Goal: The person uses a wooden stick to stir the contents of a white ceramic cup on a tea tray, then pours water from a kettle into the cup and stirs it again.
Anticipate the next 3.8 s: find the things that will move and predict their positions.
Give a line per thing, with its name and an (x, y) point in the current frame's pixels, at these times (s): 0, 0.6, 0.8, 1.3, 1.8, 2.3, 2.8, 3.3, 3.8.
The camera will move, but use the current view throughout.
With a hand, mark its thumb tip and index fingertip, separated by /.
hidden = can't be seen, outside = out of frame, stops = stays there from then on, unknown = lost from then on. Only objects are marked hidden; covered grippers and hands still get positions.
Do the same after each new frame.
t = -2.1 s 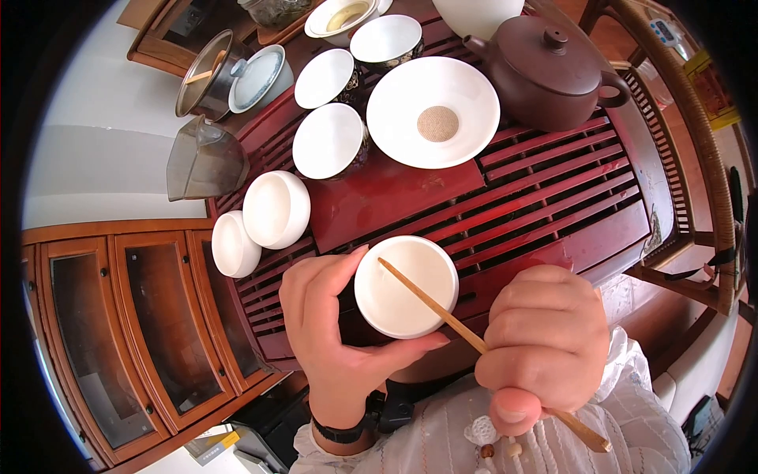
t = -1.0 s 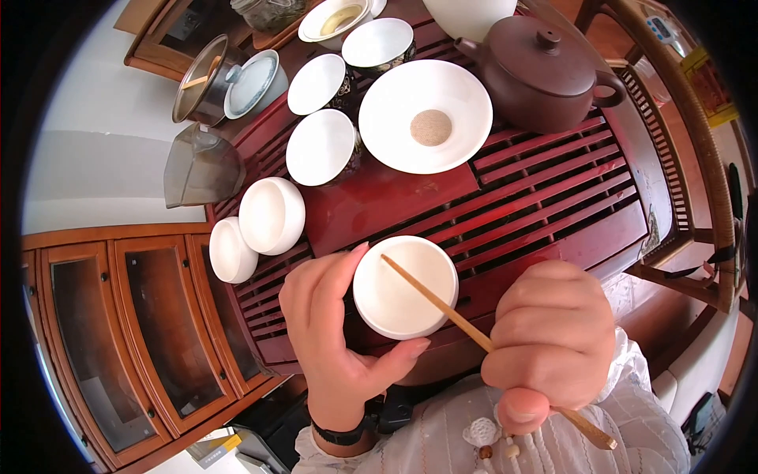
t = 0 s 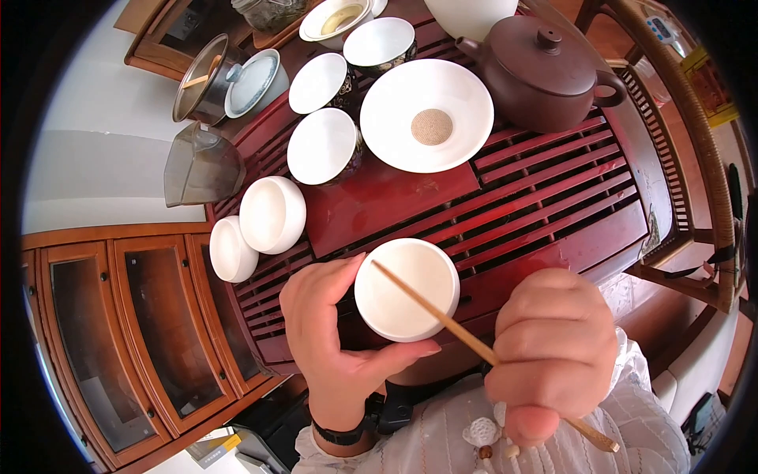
wooden stirring stick: (489, 355) (488, 356) (498, 354) (478, 358) (475, 364) (476, 361) (476, 363) (478, 372) (478, 364)
right hand: (510, 442)/(493, 378) (485, 460)/(491, 381) (488, 450)/(498, 369) (473, 463)/(476, 377) (465, 468)/(472, 382) (465, 463)/(477, 380) (468, 466)/(475, 384) (472, 470)/(478, 385) (473, 452)/(483, 382)

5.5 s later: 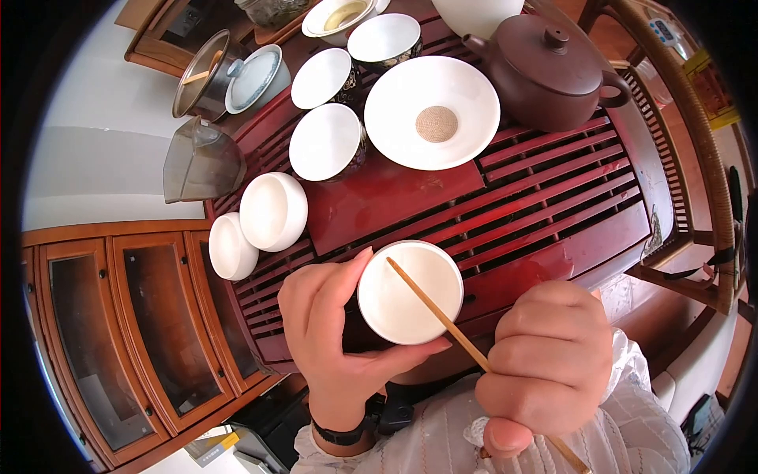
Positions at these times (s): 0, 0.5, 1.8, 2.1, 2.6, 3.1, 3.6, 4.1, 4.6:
white ceramic cup: (410, 293) (410, 294) (407, 291) (407, 290) (407, 290) (409, 288) (408, 297) (345, 322) (171, 396)
wooden stirring stick: (483, 361) (482, 367) (476, 365) (473, 365) (475, 369) (512, 347) (509, 361) (590, 380) (598, 423)
left hand: (439, 333)/(366, 258) (438, 332)/(365, 258) (434, 328)/(362, 257) (433, 328)/(361, 257) (433, 327)/(361, 256) (434, 327)/(362, 252) (441, 331)/(371, 262) (394, 353)/(290, 278) (202, 412)/(155, 375)
right hand: (474, 456)/(486, 384) (469, 458)/(481, 380) (461, 465)/(474, 384) (463, 460)/(475, 381) (473, 457)/(475, 378) (508, 443)/(515, 365) (506, 434)/(524, 384) (687, 401)/(611, 406) (673, 444)/(617, 437)

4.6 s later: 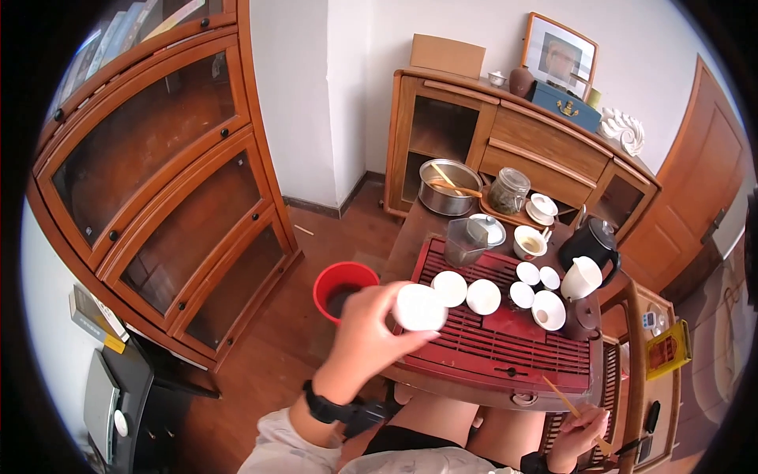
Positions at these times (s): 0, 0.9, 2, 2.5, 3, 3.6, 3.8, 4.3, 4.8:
white ceramic cup: (419, 308) (347, 239) (370, 279) (517, 267) (501, 267) stops
wooden stirring stick: (574, 411) (578, 414) (594, 390) (601, 372) (606, 362) (605, 360) (603, 364) (580, 361) (610, 381)
left hand: (433, 333)/(414, 289) (359, 258)/(342, 224) (374, 304)/(374, 252) (511, 283)/(527, 246) (498, 278)/(509, 247) (499, 275)/(507, 250) (504, 267)/(508, 260) (475, 315)/(477, 305) (519, 313)/(523, 281)
right hand: (608, 412)/(581, 423) (608, 415)/(584, 425) (606, 395)/(606, 393) (606, 386)/(611, 379) (607, 370)/(613, 365) (603, 368)/(608, 363) (602, 374)/(607, 368) (581, 382)/(581, 364) (580, 397)/(589, 376)

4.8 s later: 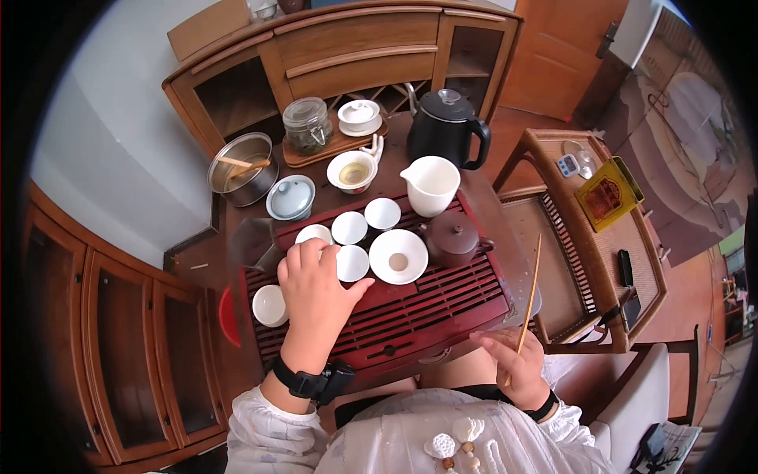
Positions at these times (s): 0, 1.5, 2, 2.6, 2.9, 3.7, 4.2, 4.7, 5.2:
wooden stirring stick: (528, 309) (399, 237) (418, 256) stops
dark patterned teacup with white interior: (351, 263) (364, 311) (364, 311) (364, 311) (364, 311) (371, 317) (381, 341) (377, 342) (375, 329)
black gooseneck kettle: (443, 128) (443, 128) (443, 128) (449, 134) (493, 167) (582, 330) (524, 351) (504, 366) (513, 356)
left hand: (360, 283)/(337, 252) (312, 380)/(299, 357) (317, 381)/(306, 360) (320, 378)/(310, 362) (328, 382)/(315, 363) (387, 329)/(359, 296) (399, 360)/(365, 319) (392, 359)/(363, 320) (389, 347)/(363, 310)
right hand: (486, 354)/(478, 339) (400, 296)/(395, 246) (505, 199)/(516, 166) (470, 136)/(475, 145) (518, 174)/(523, 186) (622, 364)/(617, 347) (580, 376)/(588, 366) (548, 395)/(572, 382) (567, 381)/(580, 369)

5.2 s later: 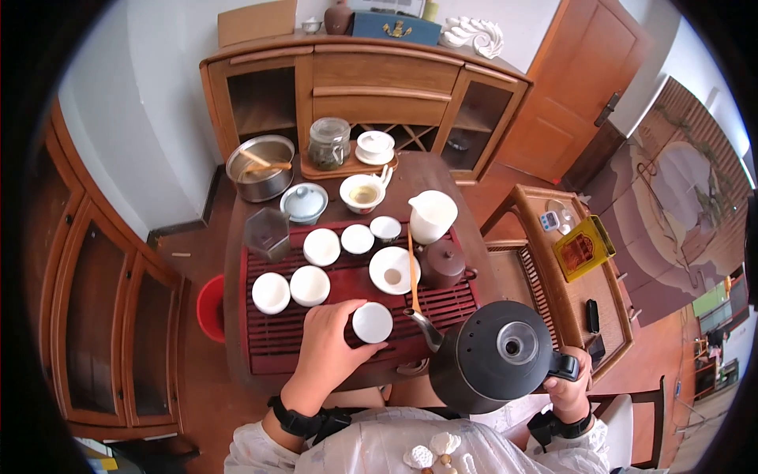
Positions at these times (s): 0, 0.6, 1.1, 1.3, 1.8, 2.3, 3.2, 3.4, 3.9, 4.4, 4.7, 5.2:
wooden stirring stick: (412, 271) (412, 271) (412, 271) (412, 271) (412, 271) (412, 271) (409, 279) (446, 307) (422, 349) (414, 338) stops
dark patterned teacup with white interior: (372, 324) (355, 327) (357, 332) (359, 330) (359, 331) (360, 331) (357, 328) (359, 329) (363, 333) (364, 338) (359, 336) (364, 329)
black gooseneck kettle: (491, 358) (542, 229) (459, 179) (452, 175) (454, 177) (454, 177) (454, 177) (454, 177) (454, 177) (454, 177) hidden hidden
left hand: (380, 345)/(365, 305) (363, 348)/(350, 309) (360, 351)/(351, 313) (358, 352)/(353, 312) (361, 348)/(353, 311) (376, 343)/(347, 303) (371, 340)/(348, 309) (370, 343)/(352, 313) (368, 350)/(357, 314) (360, 357)/(354, 315) (366, 357)/(354, 312) (372, 349)/(356, 307)
right hand: (539, 381)/(549, 377) (578, 247)/(579, 253) (476, 179)/(478, 186) (465, 181)/(466, 190) (510, 331)/(513, 324) (488, 422)/(489, 417) (418, 320)/(412, 308) (456, 344)/(462, 333) (478, 381)/(461, 370) (452, 370)/(430, 360) (441, 369)/(419, 359) (432, 370)/(416, 357)

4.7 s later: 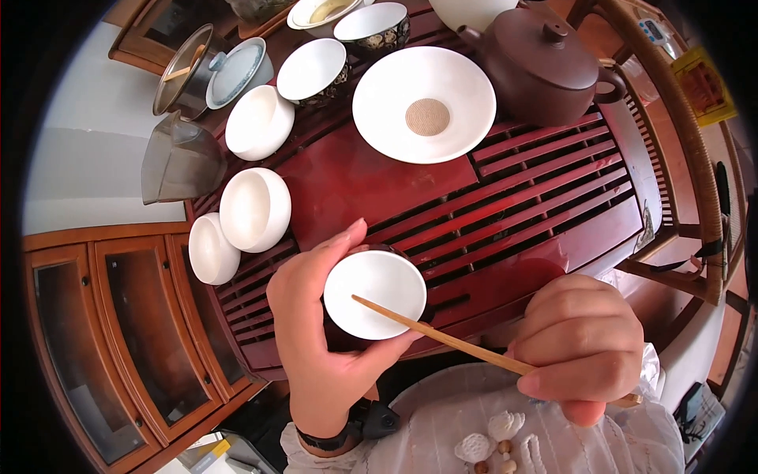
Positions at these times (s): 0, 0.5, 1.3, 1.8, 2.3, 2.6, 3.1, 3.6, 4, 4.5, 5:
wooden stirring stick: (490, 357) (487, 343) (463, 343) (463, 350) (468, 350) (476, 337) (476, 347) (488, 337) (479, 355) stops
dark patterned teacup with white interior: (374, 296) (381, 278) (382, 278) (387, 280) (387, 283) (384, 283) (380, 283) stops
left hand: (409, 322)/(348, 242) (417, 305)/(350, 226) (417, 307)/(345, 233) (416, 307)/(354, 234) (415, 311)/(353, 236) (387, 313)/(343, 233) (416, 310)/(343, 238) (384, 310)/(332, 230) (386, 313)/(337, 233) (382, 313)/(331, 233) (403, 312)/(338, 237)
right hand: (571, 448)/(520, 381) (546, 441)/(512, 373) (503, 440)/(492, 384) (508, 440)/(493, 382) (522, 437)/(503, 380) (498, 424)/(501, 380) (501, 413)/(502, 375) (520, 418)/(510, 373) (529, 437)/(505, 380) (536, 432)/(507, 378) (535, 433)/(508, 378)

